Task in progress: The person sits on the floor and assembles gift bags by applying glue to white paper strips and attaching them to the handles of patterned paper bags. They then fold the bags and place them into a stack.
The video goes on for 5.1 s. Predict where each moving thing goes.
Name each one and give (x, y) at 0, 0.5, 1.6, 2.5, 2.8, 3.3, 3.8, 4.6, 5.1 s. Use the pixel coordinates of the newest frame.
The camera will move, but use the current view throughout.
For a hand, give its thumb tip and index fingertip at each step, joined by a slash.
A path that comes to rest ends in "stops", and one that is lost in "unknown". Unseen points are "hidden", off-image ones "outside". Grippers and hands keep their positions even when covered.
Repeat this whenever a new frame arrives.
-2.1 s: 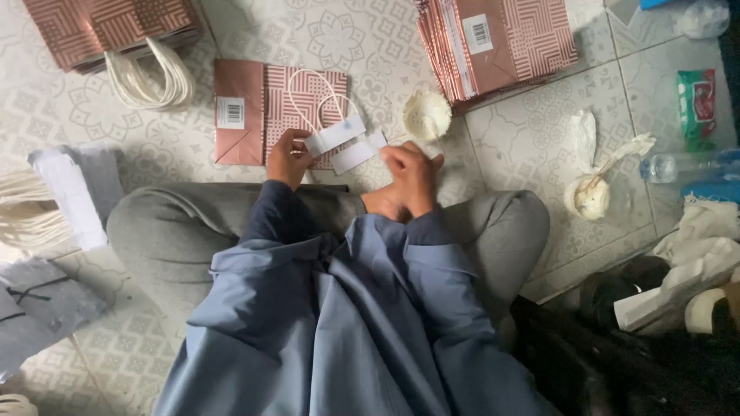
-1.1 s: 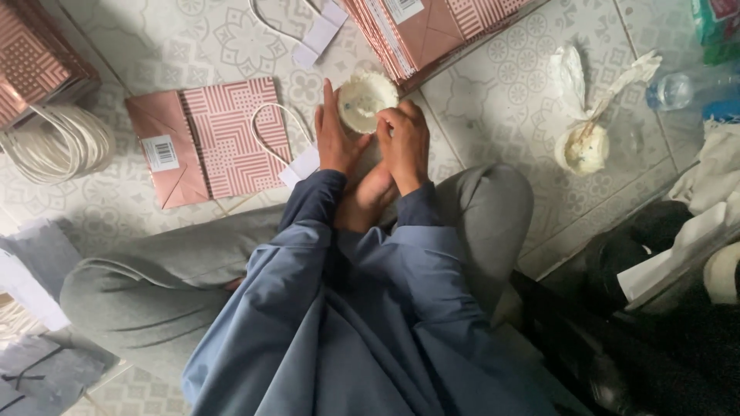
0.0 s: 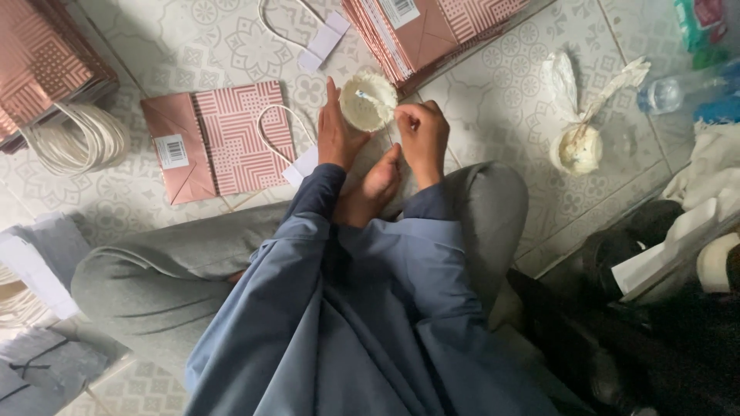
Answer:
thin glue applicator stick: (377, 103) (346, 148) (342, 149) (316, 173) (331, 154) (323, 168) (326, 168) (332, 161) (346, 151)
left hand: (374, 136)/(325, 83) (299, 190)/(278, 164) (302, 179)/(284, 165) (302, 177)/(285, 165) (303, 178)/(285, 163) (302, 178)/(287, 163) stops
right hand: (399, 114)/(398, 112) (361, 157)/(355, 151) (356, 162)/(351, 158) (330, 178)/(327, 176) (349, 166)/(345, 162) (345, 172)/(338, 168) (351, 168)/(346, 166) (351, 167)/(342, 165) (365, 160)/(357, 154)

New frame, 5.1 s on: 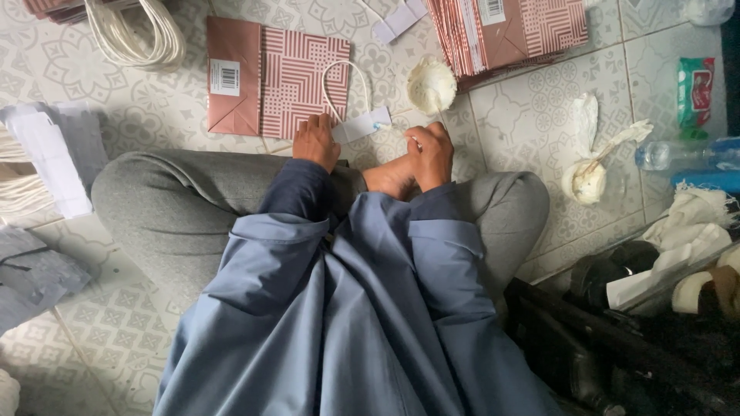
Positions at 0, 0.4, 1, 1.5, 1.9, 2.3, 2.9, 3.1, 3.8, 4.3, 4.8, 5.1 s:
copper patterned paper bag: (277, 80) (277, 80) (277, 80) (277, 80) (277, 80) (277, 80) (278, 76) (273, 78) (325, 53) (315, 45) (304, 52) (301, 57)
white cord handle with paper strip: (353, 109) (352, 109) (353, 108) (353, 106) (356, 103) (359, 86) (429, 73) (438, 89) (368, 139) (361, 120) (350, 123) (352, 127)
thin glue applicator stick: (393, 128) (382, 133) (391, 124) (408, 120) (448, 97) (444, 95) (442, 99) (441, 101) stops
left hand: (332, 145)/(329, 127) (333, 145)/(329, 127) (333, 145)/(328, 126) (334, 144)/(329, 125) (328, 132)/(331, 124) (333, 123)/(336, 116) (349, 117)/(310, 69) (347, 110)/(315, 61) (320, 97)/(328, 88) (321, 94)/(325, 86) (313, 105)/(322, 99) (315, 107)/(322, 105)
right hand: (411, 141)/(406, 133) (399, 144)/(395, 138) (404, 139)/(402, 135) (421, 134)/(420, 122) (454, 117)/(457, 108) (455, 100)/(462, 88) (447, 96)/(450, 91) (451, 96)/(452, 91) (387, 138)/(384, 127) (385, 122)/(379, 110) (365, 123)/(363, 112) (367, 122)/(368, 115)

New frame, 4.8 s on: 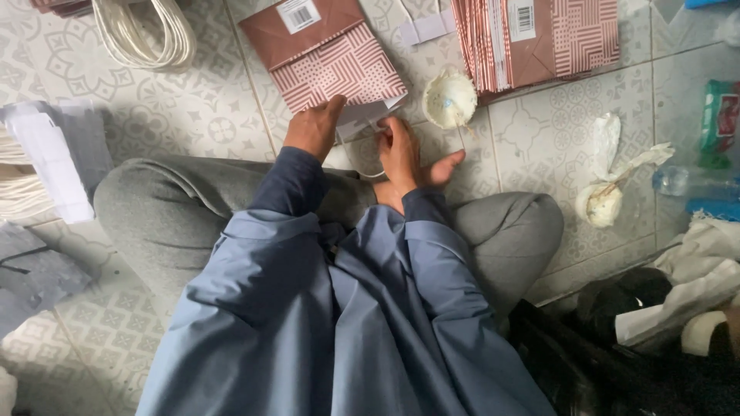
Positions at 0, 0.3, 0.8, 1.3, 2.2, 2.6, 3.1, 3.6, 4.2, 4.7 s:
left hand: (330, 115)/(339, 110) (331, 116)/(339, 115) (341, 119)/(339, 119) (341, 121)/(340, 119) (341, 120)/(338, 121) (342, 119)/(339, 121) (345, 122)/(338, 125) stops

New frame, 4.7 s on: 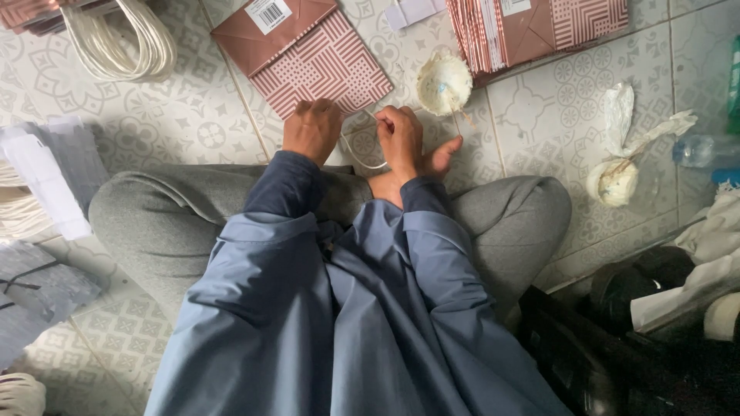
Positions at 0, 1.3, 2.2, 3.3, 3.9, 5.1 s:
copper patterned paper bag: (303, 55) (301, 52) (295, 45) (296, 51) (297, 53) (293, 41)
white cord handle with paper strip: (414, 10) (414, 10) (414, 10) (414, 10) (414, 10) outside
white cord handle with paper strip: (363, 138) (368, 135) (333, 124) stops
left hand: (337, 116)/(333, 117) (364, 103)/(382, 80) (372, 106)/(387, 76) (371, 111)/(384, 76) (373, 110)/(378, 73) (344, 124)/(345, 117)
right hand: (379, 123)/(377, 119) (377, 124)/(375, 117) (377, 97)/(379, 70) (379, 101)/(380, 66) (384, 82)/(385, 74) outside

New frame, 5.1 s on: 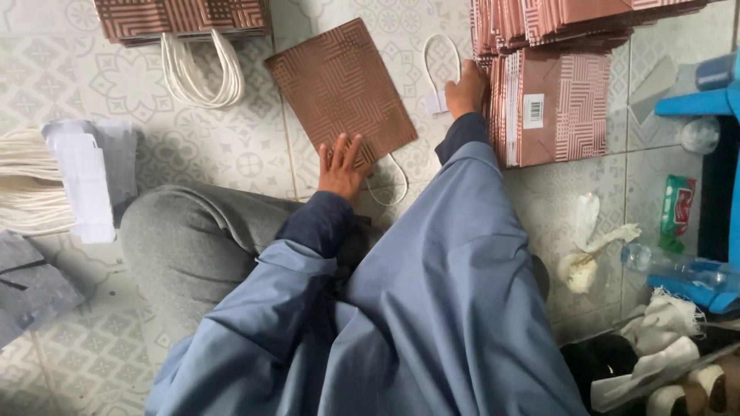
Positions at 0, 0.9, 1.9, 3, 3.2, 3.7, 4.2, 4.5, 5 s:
white cord handle with paper strip: (444, 83) (492, 181) (377, 183) stops
left hand: (368, 176)/(370, 169) (348, 157)/(356, 143) (341, 157)/(353, 147) (345, 156)/(356, 148) stops
right hand: (453, 80)/(463, 60) (498, 202)/(513, 187) (395, 176)/(394, 168) (388, 178)/(390, 171) stops

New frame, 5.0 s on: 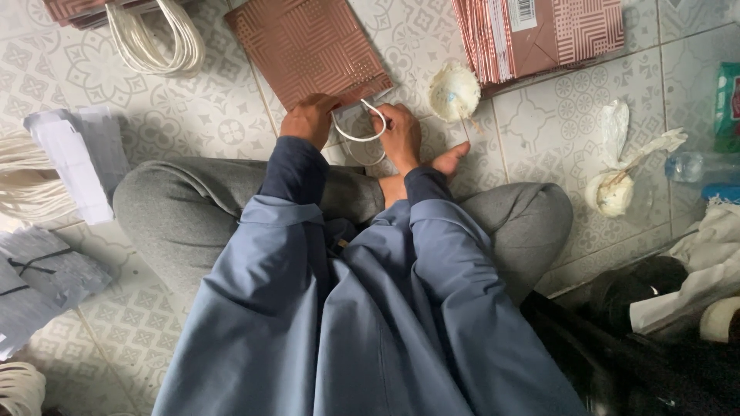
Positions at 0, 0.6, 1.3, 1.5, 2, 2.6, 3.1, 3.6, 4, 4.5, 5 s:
white cord handle with paper strip: (362, 131) (362, 131) (362, 130) (363, 130) (363, 133) (366, 136) (364, 138) (367, 142) stops
left hand: (330, 114)/(340, 101) (330, 117)/(339, 103) (331, 113)/(340, 101) (331, 114)/(340, 102) (330, 126)/(341, 103) (367, 59)/(371, 27) (372, 57)/(369, 24) (377, 45)/(363, 21) (358, 30)/(334, 6) (371, 26)/outside (356, 30)/(346, 5)
right hand: (374, 119)/(371, 114) (374, 119)/(371, 114) (374, 119)/(371, 114) (374, 119)/(372, 114) (374, 121)/(372, 117) (373, 119)/(369, 112) (370, 118)/(369, 109) (370, 120)/(375, 116) (376, 115)/(374, 89) (376, 120)/(371, 100) (373, 112)/(373, 103)

